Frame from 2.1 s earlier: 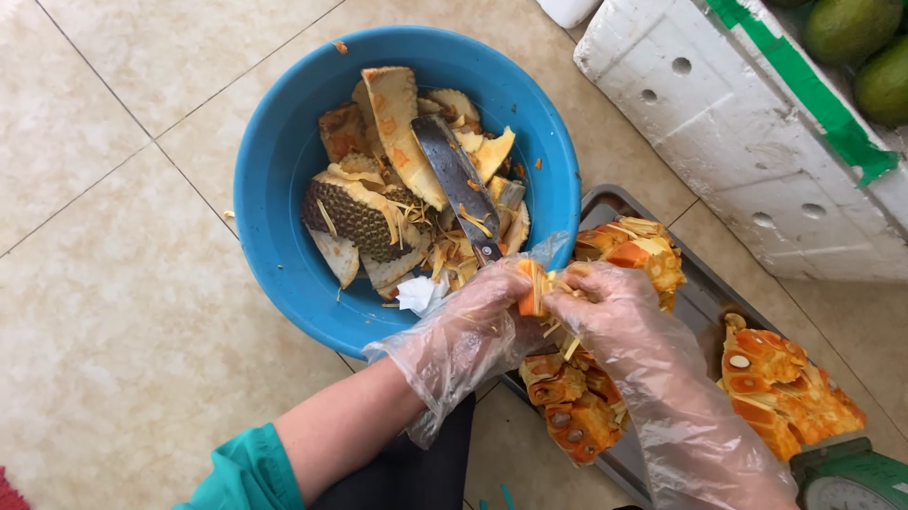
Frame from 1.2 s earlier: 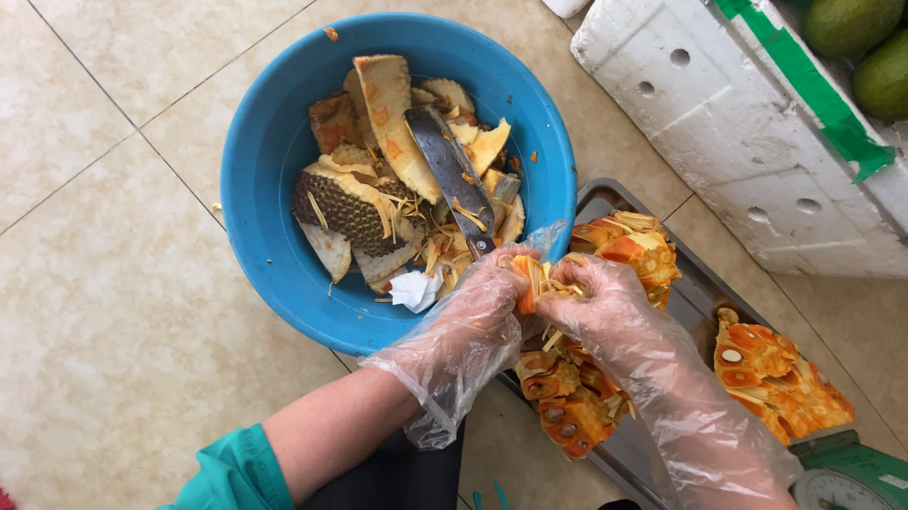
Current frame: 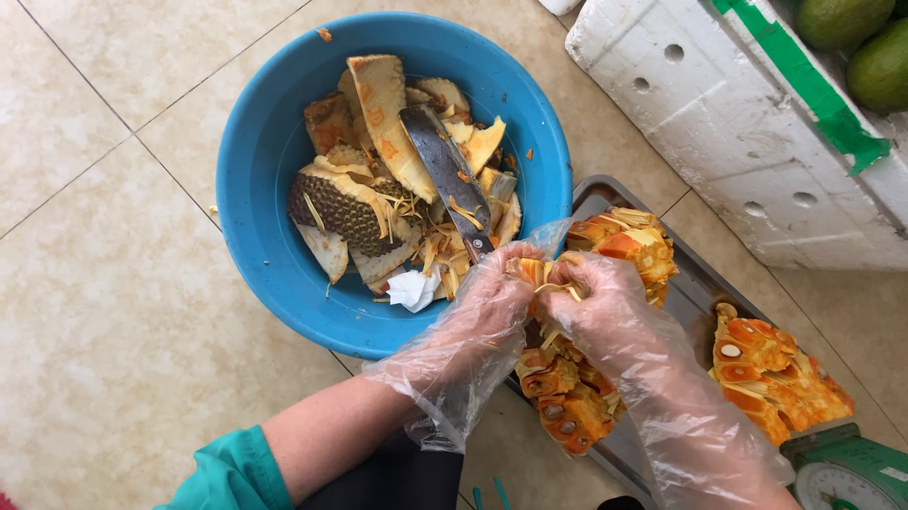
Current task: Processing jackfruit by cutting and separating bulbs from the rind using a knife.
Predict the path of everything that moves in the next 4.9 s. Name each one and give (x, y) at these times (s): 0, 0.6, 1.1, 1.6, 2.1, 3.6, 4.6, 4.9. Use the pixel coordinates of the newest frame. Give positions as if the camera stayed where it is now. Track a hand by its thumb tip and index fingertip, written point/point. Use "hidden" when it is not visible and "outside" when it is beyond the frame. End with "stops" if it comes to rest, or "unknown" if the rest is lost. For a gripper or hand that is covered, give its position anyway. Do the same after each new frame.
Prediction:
orange jackfruit bulb: (532, 275) (527, 285) (524, 274) (524, 282) (536, 282) (534, 276) (354, 219) (395, 235)
bunch of pale jackfruit fibers: (562, 288) (573, 276) (551, 290) (576, 266) (570, 277) (564, 288) (498, 217) (469, 236)
left hand: (540, 294)/(547, 260) (535, 284)/(542, 253) (530, 271)/(545, 254) (523, 288)/(525, 233) (556, 286)/(557, 234) (529, 297)/(523, 252) (318, 187)/(355, 165) (349, 205)/(395, 180)
right hand: (540, 300)/(546, 306) (582, 281)/(577, 279) (542, 296)/(539, 298) (587, 278)/(583, 280) (558, 281)/(559, 279) (570, 286)/(557, 266) (484, 253)/(477, 219) (494, 252)/(495, 201)

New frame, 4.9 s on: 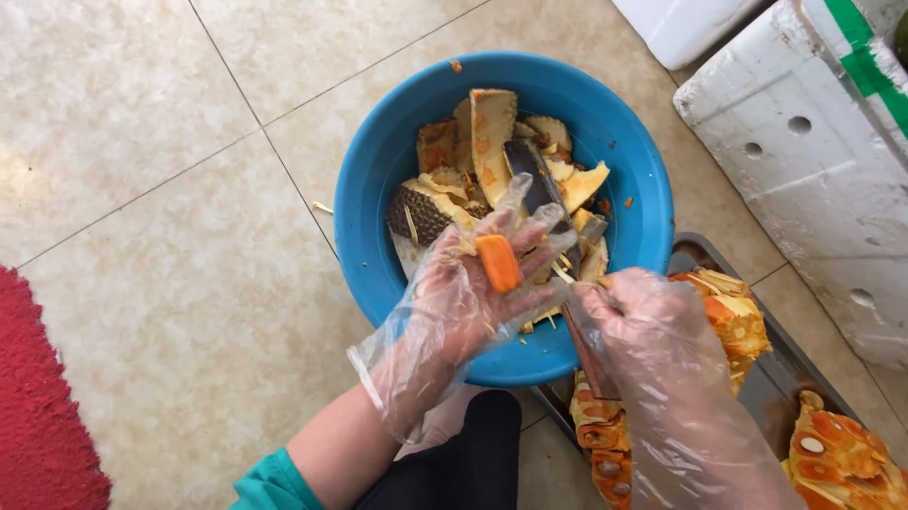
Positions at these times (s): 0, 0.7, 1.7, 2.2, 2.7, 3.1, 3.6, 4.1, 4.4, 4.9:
orange jackfruit bulb: (498, 262) (588, 312) outside hidden hidden hidden hidden hidden hidden hidden
left hand: (460, 226)/(509, 211) (509, 256)/(570, 214) (692, 402)/(666, 291) (870, 495)/(819, 323) (718, 328)/(542, 124) (744, 371)/(771, 260) (711, 405)/(730, 400) (703, 411)/(709, 409) (703, 410)/(717, 407) (680, 401)/(710, 397)
right hand: (594, 296)/(606, 247) (572, 325)/(666, 251) outside outside (620, 441)/(623, 346) (670, 458)/(682, 427) (709, 441)/(707, 419) (677, 441)/(688, 448) (692, 445)/(695, 460) (693, 431)/(695, 430)

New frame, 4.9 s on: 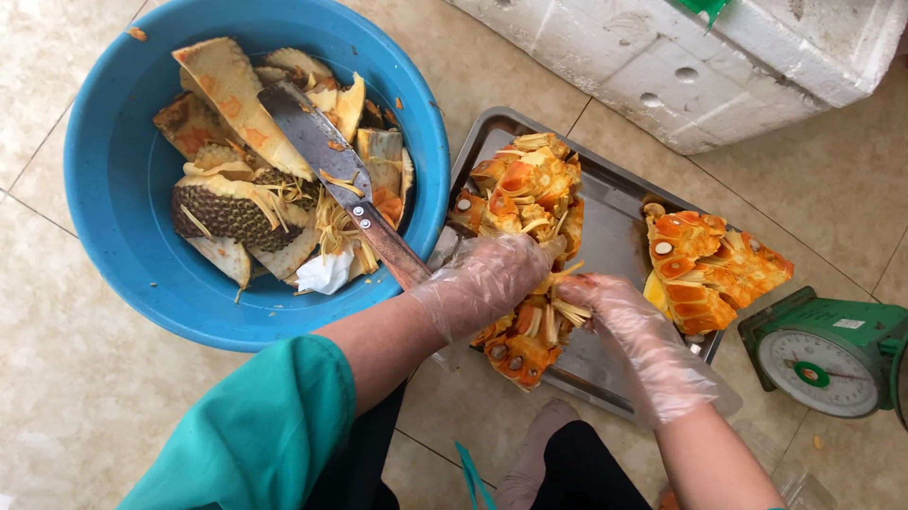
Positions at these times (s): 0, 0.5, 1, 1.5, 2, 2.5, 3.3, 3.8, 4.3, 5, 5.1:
jackfruit bulb with pale fibers: (570, 300) (682, 312) (376, 201) (218, 260) (246, 282) (215, 281) (266, 238) (302, 225) (321, 226) (235, 218) (249, 219)
small orange jackfruit bulb piece: hidden hidden hidden hidden hidden (221, 198) (312, 223) (333, 212) (347, 199) (416, 204) (502, 208)
left hand: (522, 264)/(545, 248) (521, 273)/(558, 227) (368, 256)/(399, 208) (227, 267)/(219, 241) (257, 289)/(279, 264) (224, 293)/(283, 264) (291, 250)/(277, 220) (333, 239)/(311, 210) (352, 232)/(339, 199) (270, 220)/(246, 193) (282, 228)/(262, 200)
right hand: (541, 284)/(555, 282) (711, 303)/(675, 293) (386, 226)/(381, 187) (282, 195)/(267, 116) (241, 243)/(227, 198) (236, 209)/(228, 200) (329, 224)/(337, 206) (349, 235)/(341, 203) (348, 227)/(362, 186) (438, 224)/(432, 184) (527, 229)/(514, 194)

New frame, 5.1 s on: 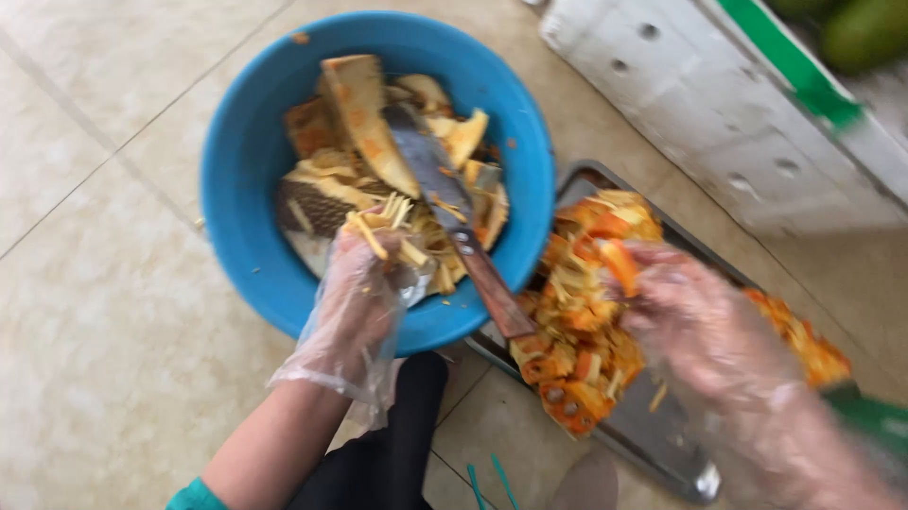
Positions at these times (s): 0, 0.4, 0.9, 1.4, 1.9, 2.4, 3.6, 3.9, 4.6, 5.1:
jackfruit bulb with pale fibers: (375, 231) (446, 261) (511, 278) (585, 288) (485, 272) (451, 274) (439, 291) (450, 309) (401, 265) (398, 257)
small orange jackfruit bulb piece: (619, 266) outside hidden hidden hidden hidden hidden hidden hidden hidden
left hand: (404, 245)/(388, 215) (465, 287)/(470, 238) (534, 290)/(520, 268) (605, 271)/(613, 279) (484, 241)/(501, 257) (449, 270)/(472, 265) (444, 276)/(448, 271) (446, 293)/(451, 290) (390, 232)/(415, 249) (375, 234)/(406, 254)
right hand: (645, 292)/(632, 255) outside outside (600, 319)/(603, 252) (505, 275)/(480, 240) (465, 253)/(457, 234) (452, 281)/(431, 267) (470, 304)/(445, 286) (455, 266)/(455, 188) (449, 249)/(438, 222)

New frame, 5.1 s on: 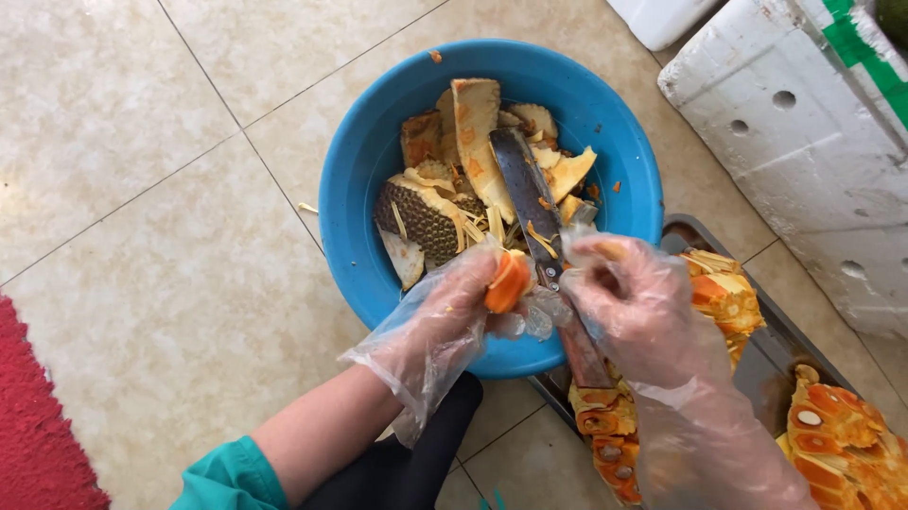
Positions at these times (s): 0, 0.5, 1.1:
jackfruit bulb with pale fibers: (508, 282) (516, 293) (530, 312)
left hand: (494, 256)/(513, 279) (506, 257)/(532, 283) (542, 286)/(544, 315)
right hand: (570, 286)/(564, 258) (593, 246)/(593, 243) (550, 318)/(555, 246)

